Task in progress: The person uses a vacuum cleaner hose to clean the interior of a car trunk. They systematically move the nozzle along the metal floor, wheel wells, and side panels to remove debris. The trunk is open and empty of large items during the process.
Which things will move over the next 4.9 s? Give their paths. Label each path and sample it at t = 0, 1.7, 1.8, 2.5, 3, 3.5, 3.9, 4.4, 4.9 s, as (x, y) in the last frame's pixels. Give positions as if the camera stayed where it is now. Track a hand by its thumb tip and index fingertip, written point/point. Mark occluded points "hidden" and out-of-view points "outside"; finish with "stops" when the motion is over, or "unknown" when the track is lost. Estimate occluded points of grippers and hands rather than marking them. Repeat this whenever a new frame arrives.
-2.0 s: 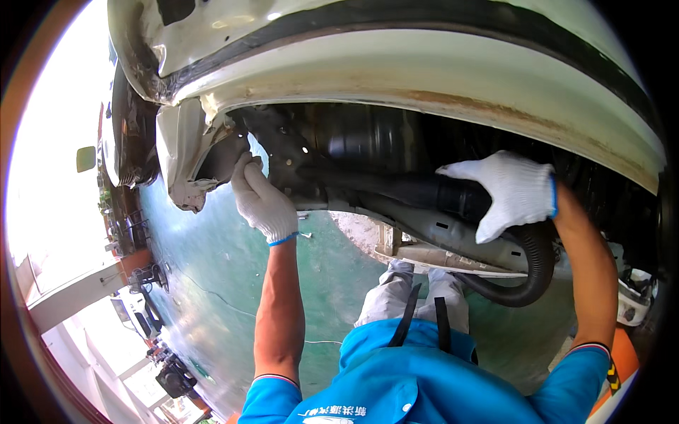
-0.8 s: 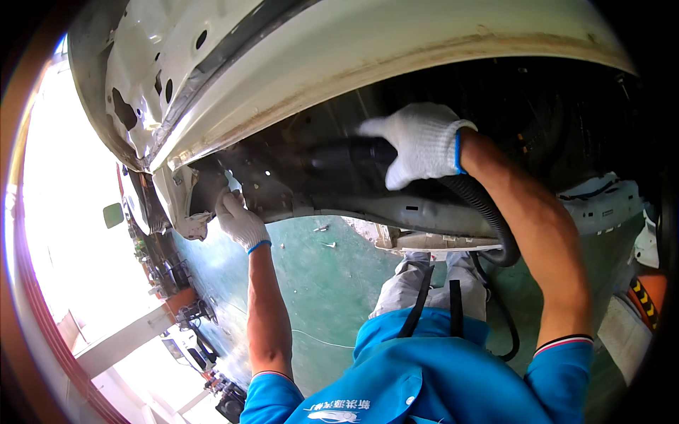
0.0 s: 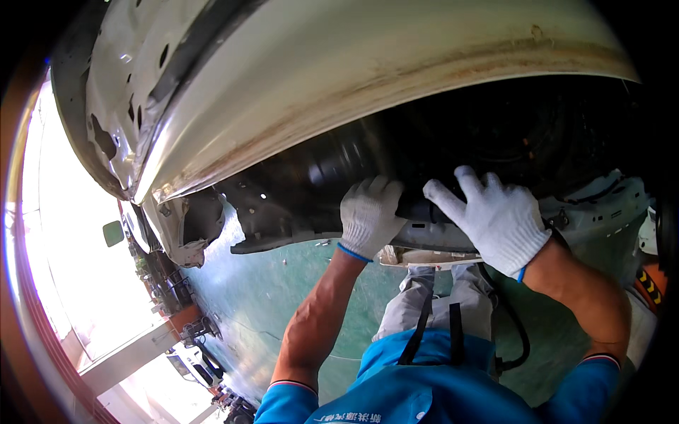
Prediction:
black vacuum hose with crevice nozzle: (422, 206) (446, 240) (443, 243) (459, 207) (469, 202) (453, 165) (449, 198) (437, 221) (426, 223)
left hand: (397, 213)/(393, 190) (244, 214)/(231, 206) (244, 214)/(231, 206) (246, 211)/(236, 203) (251, 206)/(242, 196) (255, 204)/(242, 194) (250, 210)/(240, 198) (251, 211)/(243, 204) (250, 212)/(244, 206)
right hand: (470, 215)/(437, 183) (450, 182)/(432, 167) (449, 183)/(431, 168) (441, 171)/(420, 159) (395, 183)/(374, 179) (425, 177)/(392, 177) (425, 170)/(390, 167) (425, 175)/(390, 170) (418, 180)/(385, 174)

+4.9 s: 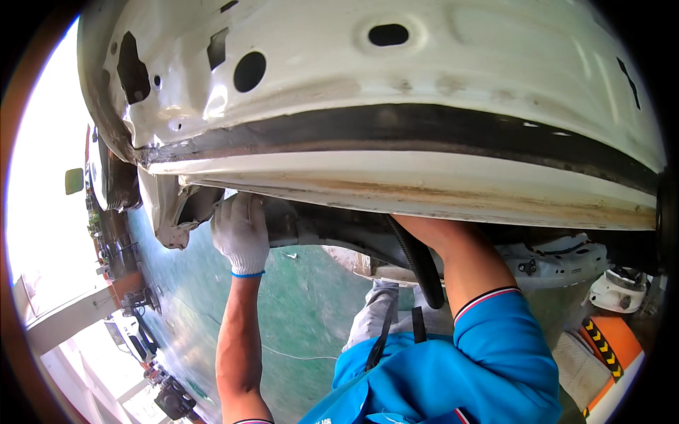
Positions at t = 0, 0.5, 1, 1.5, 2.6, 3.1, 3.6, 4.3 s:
black vacuum hose with crevice nozzle: (408, 244) (438, 207) (451, 183) (466, 187) (522, 233) (533, 265) (528, 269) (514, 210)
left hand: (255, 202)/(249, 193) (255, 202)/(250, 191) (268, 189)/(261, 180) (268, 183)/(261, 173) (251, 204)/(248, 193) (250, 207)/(242, 197) (250, 207)/(241, 200) (257, 195)/(251, 185)
right hand: (412, 204)/(380, 190) (412, 203)/(382, 198) (433, 187)/(394, 182) (435, 187)/(397, 180) (453, 200)/(410, 191) (465, 204)/(424, 189) (466, 207)/(427, 192) (480, 205)/(443, 193)

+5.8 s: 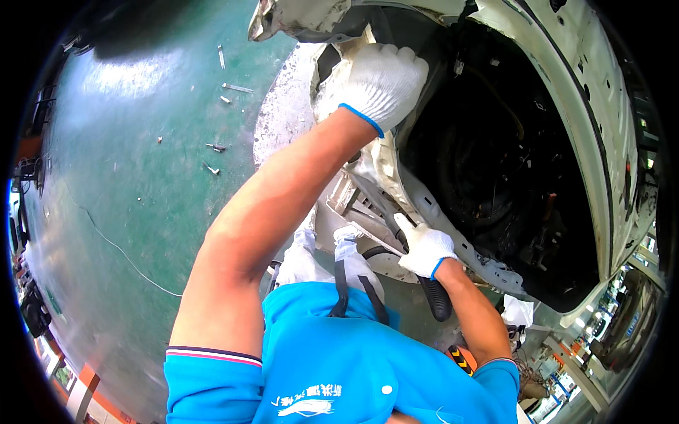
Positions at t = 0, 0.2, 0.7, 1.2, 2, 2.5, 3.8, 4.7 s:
black vacuum hose with crevice nozzle: (430, 284) (409, 274) (416, 286) (480, 245) (486, 194) (467, 164) (479, 195) (357, 172)
right hand: (408, 251)/(400, 210) (380, 240)/(373, 198) (396, 246)/(393, 202) (480, 276)/(487, 219) (455, 168)/(432, 143) (427, 156)/(426, 160) (456, 169)/(438, 144) (336, 203)/(371, 156)

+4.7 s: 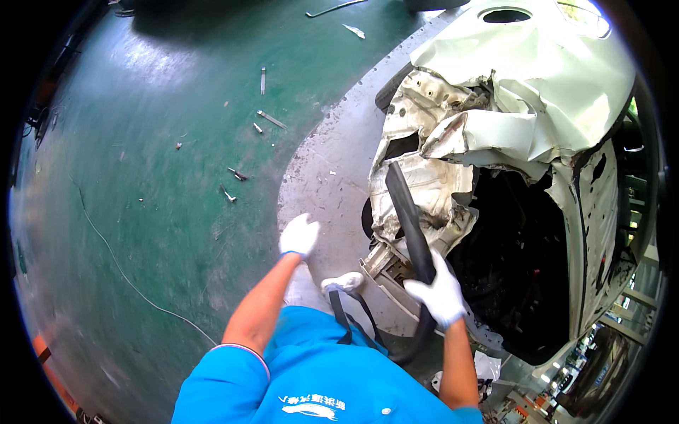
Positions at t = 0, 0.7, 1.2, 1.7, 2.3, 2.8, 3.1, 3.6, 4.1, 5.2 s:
black vacuum hose with crevice nozzle: (422, 263) (391, 229) (386, 235) (381, 224) (365, 253) (386, 234) (418, 286) (428, 308) (428, 317) (421, 318)
left hand: (316, 223)/(305, 215) (266, 248)/(260, 241) (269, 240)/(263, 232) (269, 242)/(263, 234) (385, 229)/(361, 216) (391, 225)/(374, 217) (353, 186)/(350, 164) (396, 226)/(407, 196) (402, 220)/(411, 212) (346, 209)/(350, 201)
right hand: (406, 285)/(431, 250) (377, 241)/(386, 231) (370, 245)/(380, 237) (365, 230)/(373, 231) (361, 238)/(366, 233) (375, 248)/(378, 238) (405, 310)/(411, 268) (410, 334)/(417, 294) (408, 341)/(415, 300) (405, 341)/(417, 308)

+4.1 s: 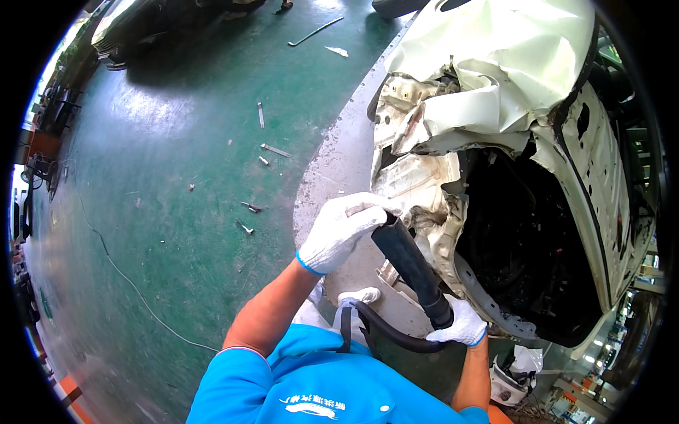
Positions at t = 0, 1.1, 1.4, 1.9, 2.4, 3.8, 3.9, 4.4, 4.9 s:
black vacuum hose with crevice nozzle: (437, 310) (438, 314) (404, 260) (387, 236) (369, 232) (387, 304) (402, 313) (490, 338) (476, 270)
left hand: (384, 217)/(393, 209) (343, 221)/(346, 212) (375, 249)/(355, 230) (388, 215)/(390, 225) (377, 207)/(378, 217) (390, 276)/(390, 289) (407, 294)/(404, 302) (477, 203)/(479, 185) (459, 204)/(465, 195)
right hand: (427, 339)/(429, 297) (424, 340)/(433, 305) (392, 275)/(400, 266) (376, 236)/(379, 243) (360, 229)/(370, 227) (388, 328)/(410, 306) (392, 344)/(416, 322) (477, 351)/(502, 331) (477, 239)/(480, 232)

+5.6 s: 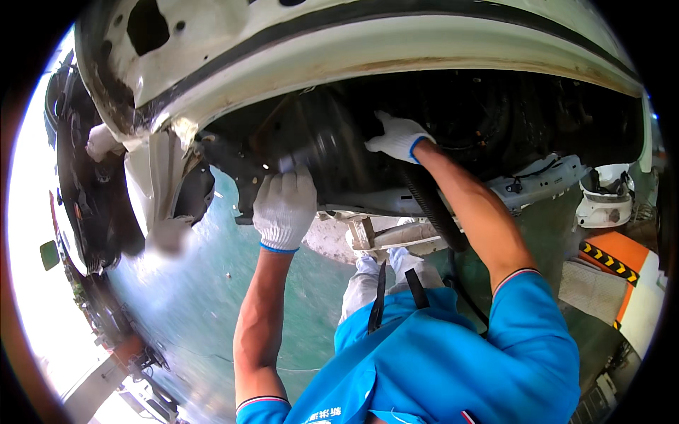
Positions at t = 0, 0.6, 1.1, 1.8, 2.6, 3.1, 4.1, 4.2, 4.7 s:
black vacuum hose with crevice nozzle: (414, 175) (390, 154) (375, 125) (362, 98) (347, 97) (436, 142) (412, 192) (417, 196) (417, 178)
left hand: (303, 178)/(298, 165) (305, 177)/(303, 166) (302, 178)/(301, 165) (295, 182)/(294, 170) (296, 182)/(295, 170) (308, 178)/(306, 166) (316, 185)/(315, 164) stops
right hand: (372, 143)/(381, 112) (356, 66)/(355, 63) (357, 69)/(351, 75) (367, 53)/(359, 63) (351, 54)/(354, 59) (402, 106)/(407, 92) (390, 162)/(395, 149) (389, 168)/(395, 153) (384, 156)/(390, 132)

